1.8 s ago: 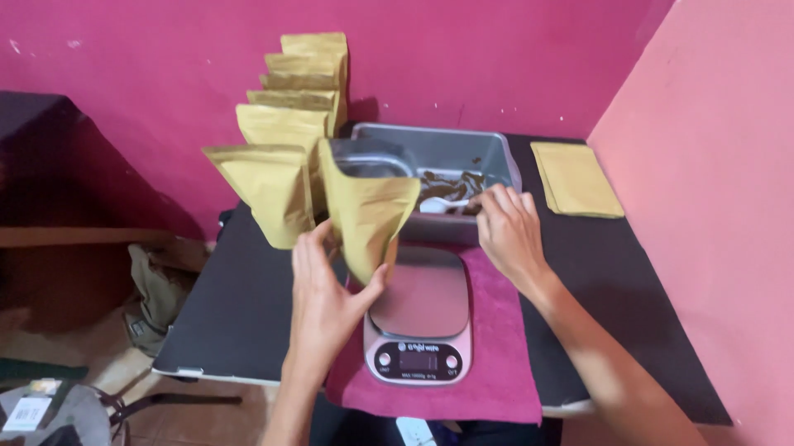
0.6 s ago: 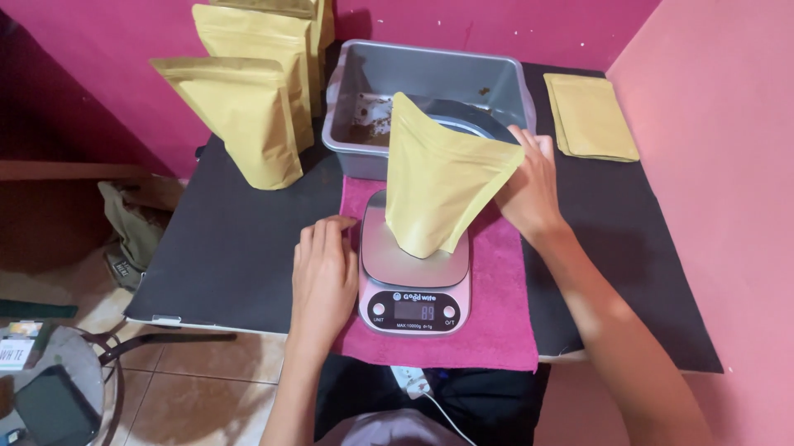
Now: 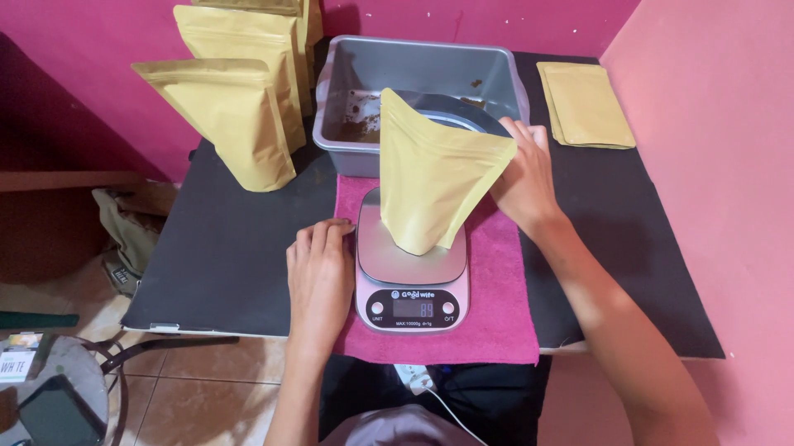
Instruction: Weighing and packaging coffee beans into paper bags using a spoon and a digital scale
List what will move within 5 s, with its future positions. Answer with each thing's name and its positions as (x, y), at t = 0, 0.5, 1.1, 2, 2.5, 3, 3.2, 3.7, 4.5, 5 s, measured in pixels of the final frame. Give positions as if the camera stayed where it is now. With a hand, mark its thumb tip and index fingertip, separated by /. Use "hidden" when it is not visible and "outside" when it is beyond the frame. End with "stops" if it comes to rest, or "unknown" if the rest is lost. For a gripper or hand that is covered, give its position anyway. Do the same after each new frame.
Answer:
yellow kraft paper pouch: (434, 178) (434, 178) (434, 178) (434, 178) (434, 178) (434, 178) (434, 178) (434, 180) (335, 144) (330, 155)
white plastic spoon: hidden hidden hidden hidden hidden hidden hidden hidden (438, 139) (440, 113)
left hand: (343, 250)/(351, 236) (350, 243)/(353, 237) (350, 243)/(358, 230) (350, 249)/(358, 234) (342, 252)/(349, 233) (347, 284)/(356, 243) (338, 307)/(351, 278) (439, 251)/(345, 170) (356, 210)/(281, 135) (341, 224)/(272, 153)
right hand: (487, 153)/(488, 163) (486, 153)/(489, 163) (485, 159)/(489, 161) (480, 160)/(484, 155) (481, 158)/(483, 152) (479, 158)/(473, 133) (480, 158)/(474, 130) (487, 155)/(479, 159) (489, 142)/(470, 143) (486, 97)/(475, 99)

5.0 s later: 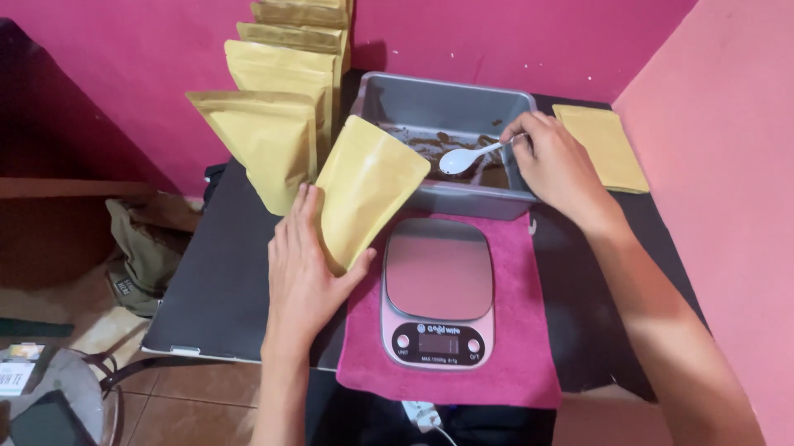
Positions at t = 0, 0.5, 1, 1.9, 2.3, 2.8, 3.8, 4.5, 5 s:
yellow kraft paper pouch: (366, 190) (364, 204) (356, 205) (358, 202) (363, 208) (358, 217) (362, 213) stops
white plastic spoon: (471, 155) (433, 143) (430, 143) (442, 139) (462, 130) (468, 119) (462, 130) (463, 127) (453, 122)
left hand: (372, 258)/(312, 186) (368, 259)/(316, 194) (366, 258)/(323, 201) (355, 265)/(310, 209) (358, 271)/(320, 215) (357, 271)/(314, 209) (361, 275)/(319, 220) stops
right hand: (518, 143)/(507, 144) (476, 131)/(452, 135) (457, 130)/(436, 144) (479, 117)/(456, 135) (517, 110)/(486, 124) (513, 99)/(484, 114) (511, 111)/(479, 128) (515, 107)/(483, 123) (506, 102)/(477, 118)

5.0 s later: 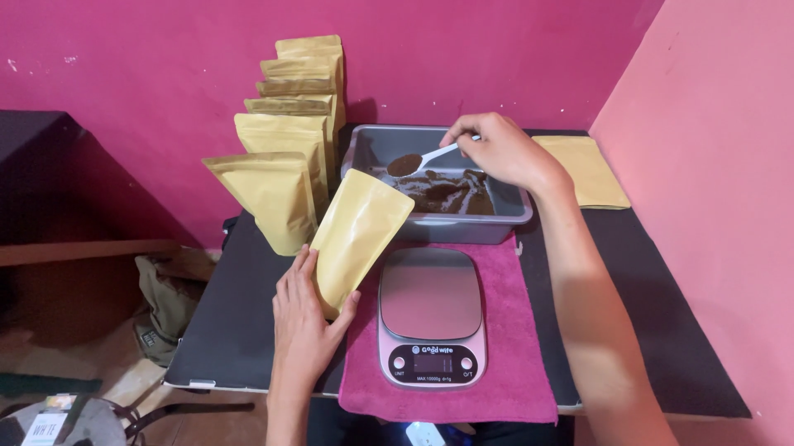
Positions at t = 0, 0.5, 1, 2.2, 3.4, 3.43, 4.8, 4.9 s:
white plastic spoon: (423, 159) (400, 183) (461, 147) (426, 182) (417, 161) (413, 163) (407, 166) (404, 162)
right hand: (465, 138)/(444, 153) (415, 173)/(394, 187) (495, 128)/(478, 142) (454, 163)/(429, 177) (457, 138)/(436, 148) (452, 139)/(431, 150) (439, 145)/(418, 151) (441, 138)/(423, 142)

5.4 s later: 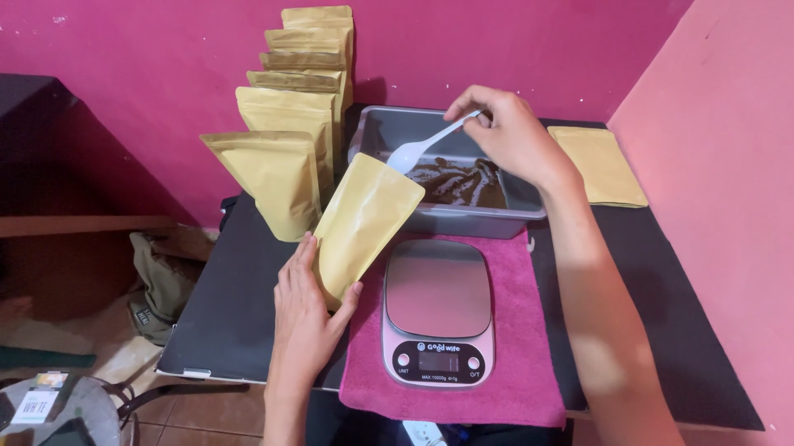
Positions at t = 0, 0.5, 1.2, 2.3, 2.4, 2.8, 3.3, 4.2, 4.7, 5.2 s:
yellow kraft paper pouch: (362, 228) (365, 227) (361, 227) (431, 247) (454, 255) stops
white plastic spoon: (424, 145) (431, 146) (472, 160) (485, 200) hidden hidden hidden hidden hidden hidden
left hand: (357, 287)/(314, 238) (358, 286)/(316, 237) (353, 284)/(316, 242) (456, 291)/(388, 235) (467, 297)/(402, 248) (388, 301)/(367, 276) (367, 309)/(372, 298) (373, 307)/(377, 300) stops
right hand: (471, 122)/(449, 127) (479, 125)/(455, 129) (517, 148)/(505, 150) (506, 220)/(511, 210) (508, 222)/(510, 210) (511, 223)/(515, 212) (513, 225)/(513, 215) stops

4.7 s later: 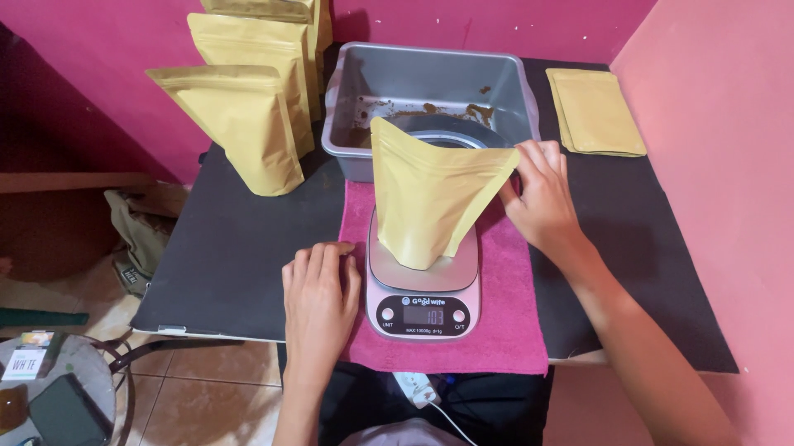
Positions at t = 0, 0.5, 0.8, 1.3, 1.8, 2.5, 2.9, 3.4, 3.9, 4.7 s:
left hand: (350, 263)/(353, 254) (350, 263)/(353, 255) (349, 263)/(353, 254) (358, 258)/(350, 245) (358, 204)/(356, 197) (362, 204)/(356, 200) stops

